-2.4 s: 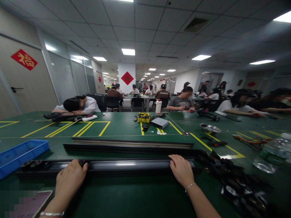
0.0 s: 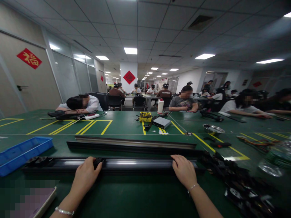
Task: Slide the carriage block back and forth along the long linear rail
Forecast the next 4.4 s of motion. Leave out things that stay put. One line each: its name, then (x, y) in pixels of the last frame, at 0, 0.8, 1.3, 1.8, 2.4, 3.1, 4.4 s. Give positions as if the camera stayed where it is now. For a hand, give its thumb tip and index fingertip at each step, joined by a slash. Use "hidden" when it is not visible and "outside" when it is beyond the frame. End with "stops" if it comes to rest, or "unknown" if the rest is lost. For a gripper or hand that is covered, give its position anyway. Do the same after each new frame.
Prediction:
small black carriage block: (98, 162) (106, 162) (108, 162) (110, 162) (112, 162) (115, 162) (120, 162)
left hand: (100, 162)/(96, 161) (105, 164)/(104, 162) (106, 165)/(106, 162) (107, 165)/(108, 160) (107, 166)/(109, 160) (109, 168)/(112, 159) (113, 172)/(116, 165)

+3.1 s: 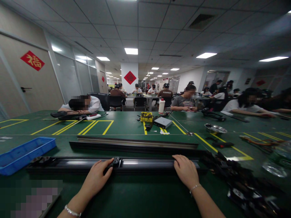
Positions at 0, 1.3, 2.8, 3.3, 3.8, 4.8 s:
small black carriage block: (117, 162) (122, 162) (128, 162) (130, 162) (130, 162) (138, 162)
left hand: (111, 167)/(113, 159) (115, 171)/(118, 165) (120, 177)/(124, 165) (122, 178)/(127, 165) (122, 178)/(127, 165) (131, 181)/(135, 166)

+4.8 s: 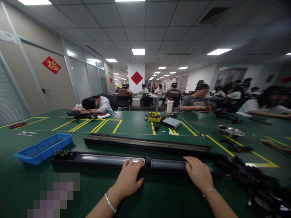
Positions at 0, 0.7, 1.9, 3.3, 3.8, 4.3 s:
small black carriage block: (148, 161) (148, 161) (160, 163) (168, 163) (171, 163) (177, 162)
left hand: (142, 179)/(145, 164) (142, 179)/(146, 165) (155, 182)/(157, 165) (165, 182)/(166, 165) (169, 183)/(169, 166) (175, 183)/(175, 166)

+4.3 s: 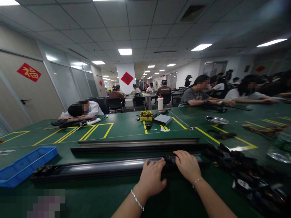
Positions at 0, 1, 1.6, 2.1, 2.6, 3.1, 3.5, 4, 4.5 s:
small black carriage block: (167, 159) (172, 158) (177, 156) (181, 156) (187, 155) (190, 155) (193, 155) (197, 155) (200, 154)
left hand: (166, 180)/(166, 163) (166, 180)/(167, 163) (140, 165)/(139, 158) stops
right hand: (178, 157)/(174, 153) (169, 159)/(171, 153) (174, 158)/(177, 150) (178, 157)/(181, 150) (184, 157)/(187, 150) (186, 156)/(190, 150) (190, 156)/(194, 149) (194, 155)/(198, 150) (197, 155)/(200, 148)

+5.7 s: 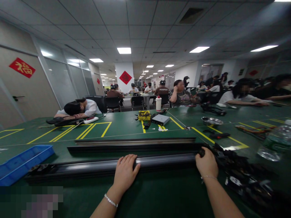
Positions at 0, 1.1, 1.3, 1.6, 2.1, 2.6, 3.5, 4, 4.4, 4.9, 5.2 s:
small black carriage block: (201, 153) (216, 154) (216, 153) hidden hidden hidden hidden hidden hidden hidden hidden
small black carriage block: (42, 168) (42, 168) (42, 168) (42, 168) (42, 168) (39, 173) (53, 169) (58, 167) (62, 167) (63, 167) (64, 166)
left hand: (138, 164)/(137, 157) (137, 164)/(137, 156) (137, 164)/(137, 157) (137, 163)/(137, 157) (117, 159)/(112, 150) (55, 167)/(48, 161) (55, 170)/(54, 160) unknown
right hand: (199, 154)/(201, 147) (215, 156)/(212, 149) (214, 155)/(213, 149) (194, 150)/(197, 141) (176, 155)/(174, 151) stops

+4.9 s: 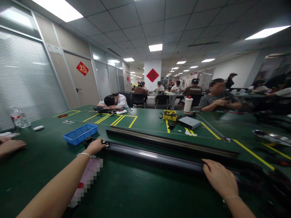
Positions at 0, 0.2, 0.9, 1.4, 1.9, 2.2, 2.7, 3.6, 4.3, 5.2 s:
small black carriage block: (105, 143) (105, 143) (110, 144) (115, 145) (118, 145) (120, 144) (126, 145) (129, 146) (134, 147) (141, 148)
left hand: (105, 145)/(104, 144) (105, 145)/(103, 144) (112, 147)/(109, 147) (117, 148)/(113, 147) (120, 147)/(116, 146) (122, 145)/(119, 144) (126, 145)/(121, 142) (132, 145)/(126, 141) (138, 148)/(132, 142) (144, 151)/(139, 144)

